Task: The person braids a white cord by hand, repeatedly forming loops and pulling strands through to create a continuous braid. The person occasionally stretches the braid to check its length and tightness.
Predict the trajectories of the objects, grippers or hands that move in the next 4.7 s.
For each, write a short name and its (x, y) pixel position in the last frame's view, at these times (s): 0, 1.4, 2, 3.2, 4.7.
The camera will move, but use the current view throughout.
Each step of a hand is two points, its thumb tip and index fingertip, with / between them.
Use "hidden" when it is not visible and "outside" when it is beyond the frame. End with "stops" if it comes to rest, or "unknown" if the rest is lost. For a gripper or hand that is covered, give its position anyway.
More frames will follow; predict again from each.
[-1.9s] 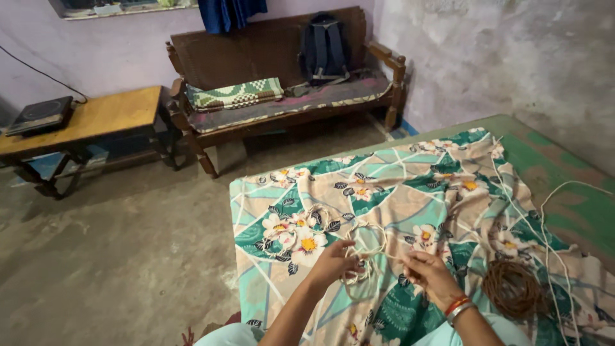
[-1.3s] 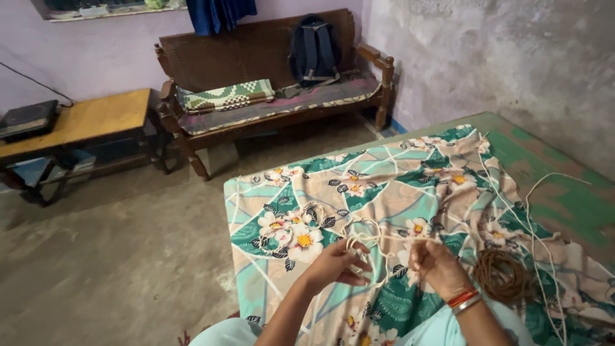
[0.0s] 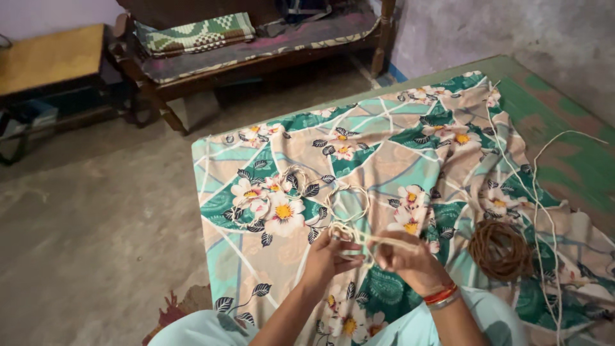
short white cord: (359, 240) (363, 244) (349, 245) (358, 250) (361, 260)
left hand: (337, 240)/(346, 237) (341, 251)/(346, 260) (335, 244)/(337, 246) (347, 243)/(349, 244) (365, 253)/(369, 249)
right hand: (413, 252)/(380, 243) (393, 224)/(385, 229) (365, 248)/(358, 244) (363, 258)/(366, 253) (368, 254)/(371, 247)

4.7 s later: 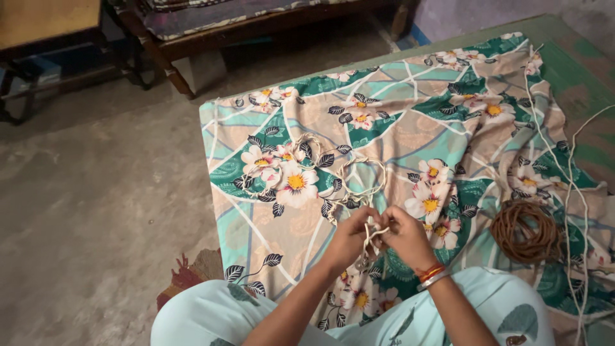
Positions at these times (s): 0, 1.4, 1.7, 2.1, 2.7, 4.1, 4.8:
short white cord: (371, 236) (406, 197) (438, 167) (409, 45) (340, 121) (319, 28) (331, 115)
left hand: (376, 229)/(381, 225) (364, 191)/(383, 172) (379, 116)/(416, 68) (289, 20)/(280, 19) (285, 135)/(287, 125) outside (300, 84)/(315, 76)
right hand: (379, 230)/(383, 224) (481, 210)/(440, 196) unknown

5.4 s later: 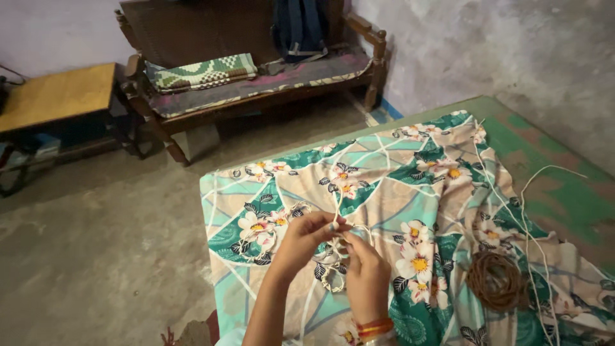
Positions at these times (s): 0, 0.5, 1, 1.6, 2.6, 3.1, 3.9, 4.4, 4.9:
short white cord: (340, 236) (359, 233) (361, 244) (376, 261) (366, 243) (365, 252) (341, 266) (353, 263) (363, 303)
left hand: (334, 225)/(341, 222) (343, 234)/(346, 221) (347, 253)/(361, 239) (364, 269)/(374, 266) (340, 249)/(354, 237) (364, 253)/(371, 249) (341, 231)/(349, 231) (338, 231)/(353, 225) (352, 244)/(364, 235)
right hand: (354, 249)/(349, 231) (369, 265)/(377, 244) (355, 260)/(358, 247) (388, 259)/(385, 251) (368, 256)/(371, 250) (359, 263)/(361, 248) (335, 276)/(353, 265) (348, 269)/(348, 270) (368, 271)/(360, 281)

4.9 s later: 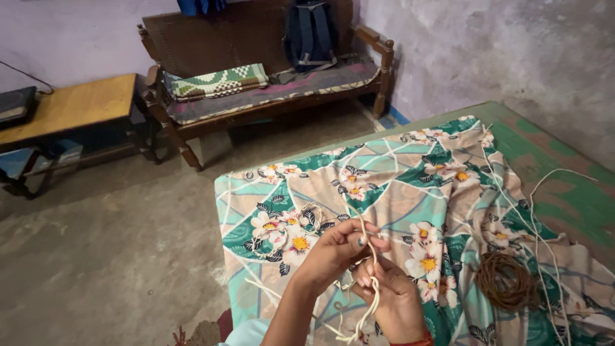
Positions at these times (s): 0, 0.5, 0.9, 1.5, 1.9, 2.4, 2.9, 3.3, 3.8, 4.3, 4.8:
short white cord: (375, 293) (367, 287) (363, 228) (401, 113) (374, 138) (376, 151) (377, 138) (378, 149) (376, 149) (382, 145) (374, 147)
left hand: (365, 238)/(376, 230) (368, 245)/(370, 235) (351, 201)/(361, 193) (374, 58)/(375, 47) (350, 115)/(350, 105) (356, 124)/(360, 114) (357, 114)/(365, 106) (360, 123)/(360, 119) (365, 126)/(369, 122) (369, 121)/(371, 115) (368, 123)/(369, 112)
right hand: (380, 263)/(372, 273) (371, 268)/(367, 268) (361, 236)/(365, 232) (400, 111)/(403, 98) (379, 139)/(381, 132) (373, 149)/(377, 144) (377, 140)/(381, 138) (378, 150)/(379, 148) (375, 149)/(374, 153) (381, 147)/(381, 146) (376, 149)/(371, 146)

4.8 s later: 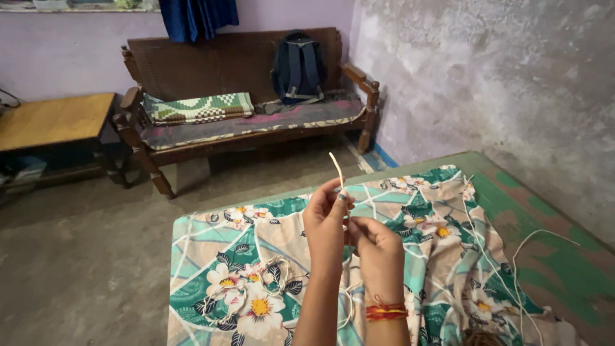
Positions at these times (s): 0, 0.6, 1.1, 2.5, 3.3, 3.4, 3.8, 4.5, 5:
short white cord: (348, 223) (344, 231) (340, 240) (352, 232) (390, 218) (394, 219) (364, 221) (393, 222) (383, 239)
left hand: (341, 195)/(343, 182) (337, 201)/(338, 198) (329, 200)/(329, 193) (351, 205)/(355, 203) (384, 220)/(389, 200) (385, 218)/(390, 201) (373, 208)/(389, 188) (393, 193)/(404, 185) (373, 220)/(382, 211)
right hand: (350, 224)/(344, 219) (337, 247)/(335, 240) (345, 250)/(336, 241) (355, 224)/(351, 219) (397, 220)/(394, 211) (398, 216)/(396, 207) (369, 227)/(368, 214) (392, 233)/(389, 228) (387, 245)/(386, 238)

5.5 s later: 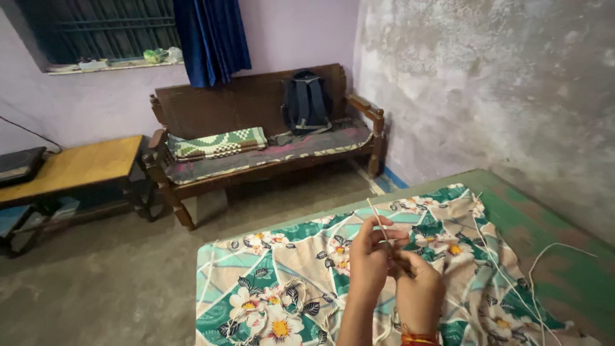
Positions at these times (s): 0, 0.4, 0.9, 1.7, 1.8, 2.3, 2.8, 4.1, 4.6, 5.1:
short white cord: (390, 250) (404, 251) (409, 268) (407, 254) (409, 255) (412, 256) (398, 252) (432, 253) (434, 259) (442, 265)
left hand: (388, 248)/(390, 222) (399, 243)/(401, 240) (392, 240)/(391, 265) (391, 249)/(395, 262) (392, 249)/(395, 261) (390, 248)/(387, 266) (393, 254)/(392, 263) (405, 253)/(409, 264) (329, 236)/(336, 232) (375, 231)/(400, 241)
right hand: (392, 263)/(393, 251) (404, 258)/(406, 248) (440, 253)/(445, 248) (407, 256)/(416, 245) (408, 256)/(418, 245) (429, 246)/(427, 241) (402, 249)/(407, 241) (448, 254)/(454, 252) (459, 258)/(463, 245) (455, 258)/(454, 243)

